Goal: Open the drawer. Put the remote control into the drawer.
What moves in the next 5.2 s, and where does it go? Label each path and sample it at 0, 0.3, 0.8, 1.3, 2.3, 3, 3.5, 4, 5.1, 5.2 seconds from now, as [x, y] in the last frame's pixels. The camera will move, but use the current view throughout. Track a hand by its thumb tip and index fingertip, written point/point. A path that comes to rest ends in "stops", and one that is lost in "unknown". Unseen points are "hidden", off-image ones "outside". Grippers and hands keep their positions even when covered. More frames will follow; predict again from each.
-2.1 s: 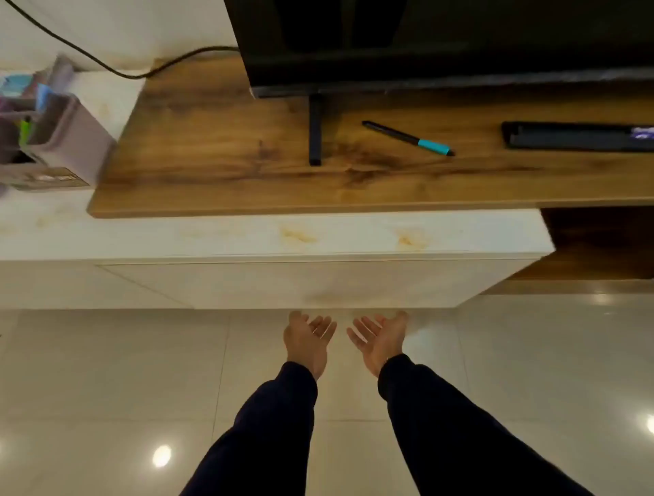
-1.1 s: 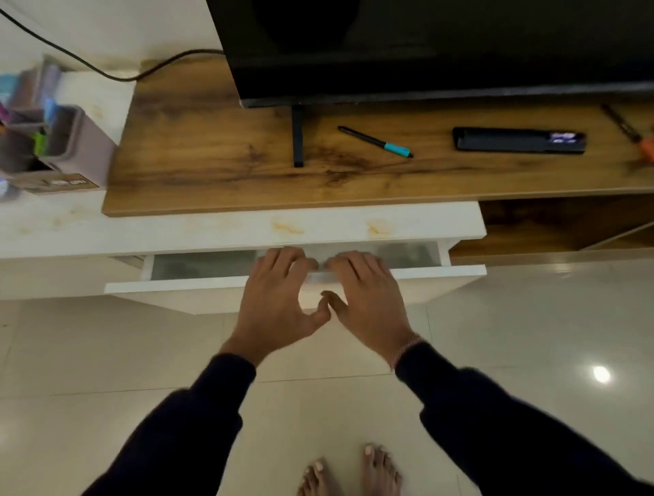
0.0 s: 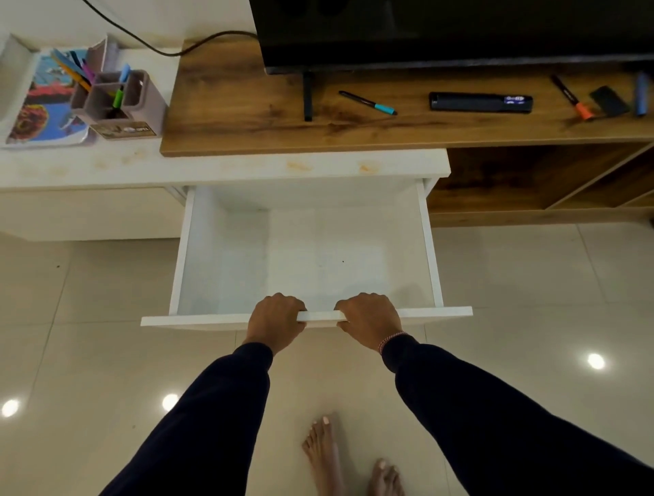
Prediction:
white drawer: [307, 258] [307, 263] [307, 278] stops
black remote control: [480, 102] [480, 102] [480, 102] [480, 102] [478, 103] [474, 105] [459, 101] [398, 132] [377, 205] [379, 212]
black remote battery cover: [608, 100] [608, 100] [608, 100] [608, 100] [607, 94] [589, 93] [505, 101] [445, 130] [410, 211] [405, 218]
left hand: [301, 316]/[301, 317] [298, 335]/[298, 338] [330, 333]/[325, 296] [370, 219]/[359, 179] [490, 107]/[493, 86] [498, 106]/[497, 86] [485, 106]/[485, 85] [419, 139]/[424, 118] [380, 214]/[386, 207] [375, 219]/[383, 211]
right hand: [338, 317]/[340, 309] [342, 335]/[343, 328] [355, 336]/[353, 298] [459, 203]/[456, 167] [606, 94]/[618, 83] [592, 95]/[604, 74] [523, 103]/[504, 76] [455, 128]/[449, 94] [425, 198]/[422, 199] [413, 206]/[415, 204]

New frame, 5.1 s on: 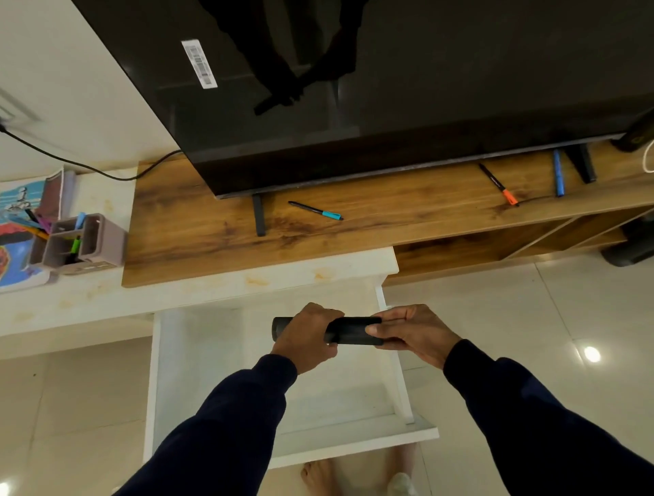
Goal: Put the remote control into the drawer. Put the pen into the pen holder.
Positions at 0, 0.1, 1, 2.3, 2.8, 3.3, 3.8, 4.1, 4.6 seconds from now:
black remote control: [329, 330] [333, 334] [358, 326] stops
black pen with teal cap: [316, 211] [316, 211] [316, 211] [316, 210] [363, 205] [486, 163] [523, 179] [527, 179] [525, 167]
black pen with orange cap: [499, 184] [499, 184] [499, 184] [499, 184] [499, 184] [499, 189] [530, 175] [534, 176] [532, 163]
blue pen: [558, 172] [558, 172] [558, 172] [558, 172] [558, 172] [558, 172] [558, 172] [543, 177] [544, 172]
left hand: [332, 342]/[337, 334] [330, 341]/[336, 334] [357, 342]/[358, 337] [331, 221]/[339, 204] [368, 205]/[373, 193] [517, 182]/[500, 151] [548, 174]/[541, 186] [552, 173]/[543, 183] [543, 162]/[541, 168]
right hand: [368, 333]/[368, 324] [359, 336]/[363, 327] [353, 354]/[352, 339] [382, 288]/[381, 294] [479, 199]/[484, 188] [508, 191]/[501, 187] [565, 171]/[575, 174] [559, 189]/[559, 185] [552, 144]/[557, 157]

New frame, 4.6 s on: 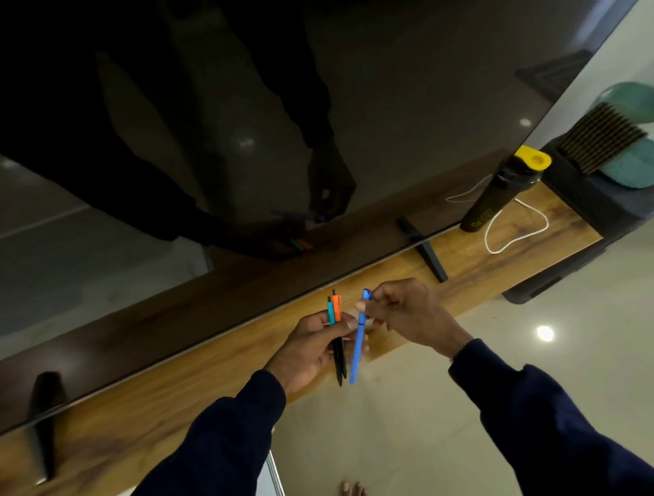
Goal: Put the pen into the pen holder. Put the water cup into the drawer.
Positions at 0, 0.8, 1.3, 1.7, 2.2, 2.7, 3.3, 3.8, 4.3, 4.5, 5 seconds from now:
black pen with teal cap: [335, 340] outside outside outside outside stops
black pen with orange cap: [340, 332] outside outside outside outside outside stops
blue pen: [360, 336] outside outside outside outside stops
dark water bottle with yellow lid: [505, 189] [505, 189] [505, 189] [505, 189] [505, 189] [505, 189] [505, 189] [494, 190] [496, 196] [498, 218] [287, 456]
left hand: [355, 325]/[360, 324] outside outside outside outside outside/[77, 461] [386, 380]/[365, 319] [434, 339]/[415, 289] [405, 346]/[387, 297] [378, 370]/[358, 315] outside/[184, 478]
right hand: [358, 303]/[370, 314] outside outside outside outside [124, 459]/[134, 438] [450, 323]/[454, 302] [505, 193]/[541, 128] [500, 205]/[521, 151] [501, 225]/[536, 166] [274, 476]/[295, 391]

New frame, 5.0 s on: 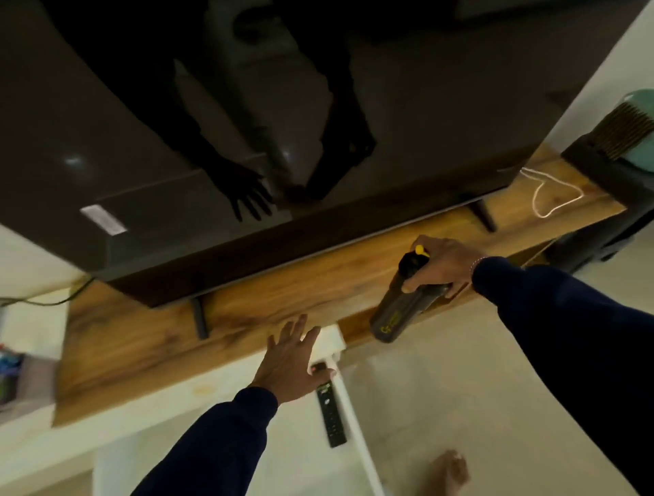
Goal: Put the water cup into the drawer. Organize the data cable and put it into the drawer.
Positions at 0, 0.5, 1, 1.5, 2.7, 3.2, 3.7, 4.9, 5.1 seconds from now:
dark water bottle with yellow lid: [403, 297] [279, 416] [278, 401] [277, 400] hidden hidden [283, 395] stops
white data cable: [554, 192] [554, 192] [554, 192] [554, 192] [554, 192] [555, 192] [554, 217] hidden hidden
left hand: [335, 369]/[318, 324] [259, 439]/[242, 381] [266, 409]/[244, 352] [265, 417]/[242, 352] [451, 300]/[438, 248] [462, 296]/[438, 249] [515, 246]/[519, 264] unknown
right hand: [403, 293]/[409, 256] [280, 442]/[285, 386] [276, 426]/[271, 384] [274, 437]/[274, 381] [528, 214]/[538, 198] [531, 231]/[527, 231] [507, 275]/[495, 267] outside outside

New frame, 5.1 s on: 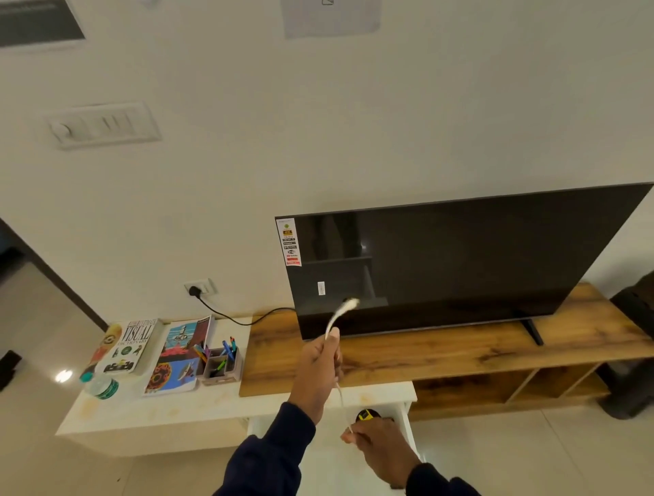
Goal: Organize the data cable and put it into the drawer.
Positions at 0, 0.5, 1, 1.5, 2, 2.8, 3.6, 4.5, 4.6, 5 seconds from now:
white data cable: [336, 368] [332, 370] [325, 372] [301, 384] [330, 387] [322, 386] [324, 358] [331, 370] [325, 371] [319, 378]
left hand: [333, 333]/[341, 359] [330, 316]/[345, 338] [323, 363]/[344, 376] [297, 344]/[314, 341] [333, 362]/[356, 365] [313, 349]/[332, 347] [320, 344]/[340, 357] [328, 354]/[346, 363] [324, 354]/[342, 363] [311, 349]/[329, 347]
right hand: [355, 436]/[350, 450] [325, 395]/[323, 403] [334, 355]/[337, 356] [327, 418]/[323, 434] [348, 345]/[343, 350] [346, 407]/[339, 414] [333, 360]/[333, 369] [350, 331]/[354, 335] [344, 345]/[347, 353] [326, 408]/[328, 420]

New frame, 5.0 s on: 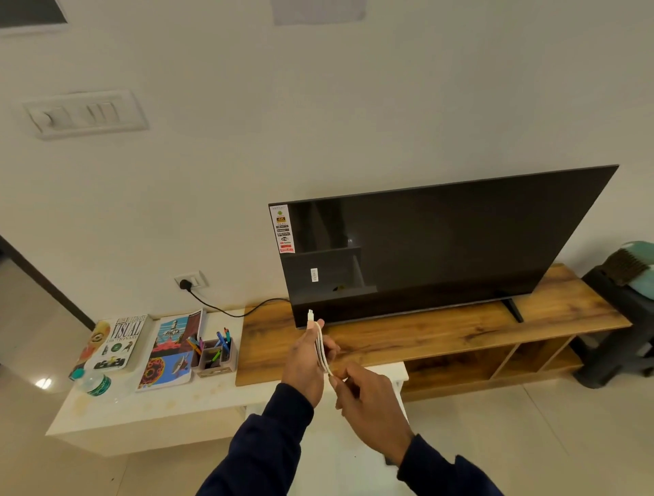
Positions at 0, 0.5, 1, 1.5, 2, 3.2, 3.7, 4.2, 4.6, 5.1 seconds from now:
white data cable: [322, 350] [334, 343] [349, 355] [352, 352] [359, 352] [360, 355] [346, 361] [350, 370] [345, 390] [330, 427]
left hand: [312, 326]/[328, 324] [319, 316]/[338, 325] [338, 329]/[357, 346] [337, 333]/[336, 347] [336, 331]/[352, 348] [345, 345]/[357, 345] [335, 342]/[343, 342] [341, 356]/[352, 354] [337, 377]/[345, 378] [326, 419]/[324, 428]
right hand: [329, 377]/[332, 387] [346, 371]/[355, 364] [358, 356]/[350, 353] [359, 358]/[360, 345] [354, 368]/[351, 341] [385, 347]/[379, 352] [351, 352]/[346, 358] [358, 363]/[348, 364] [345, 379]/[352, 386] [333, 418]/[330, 423]

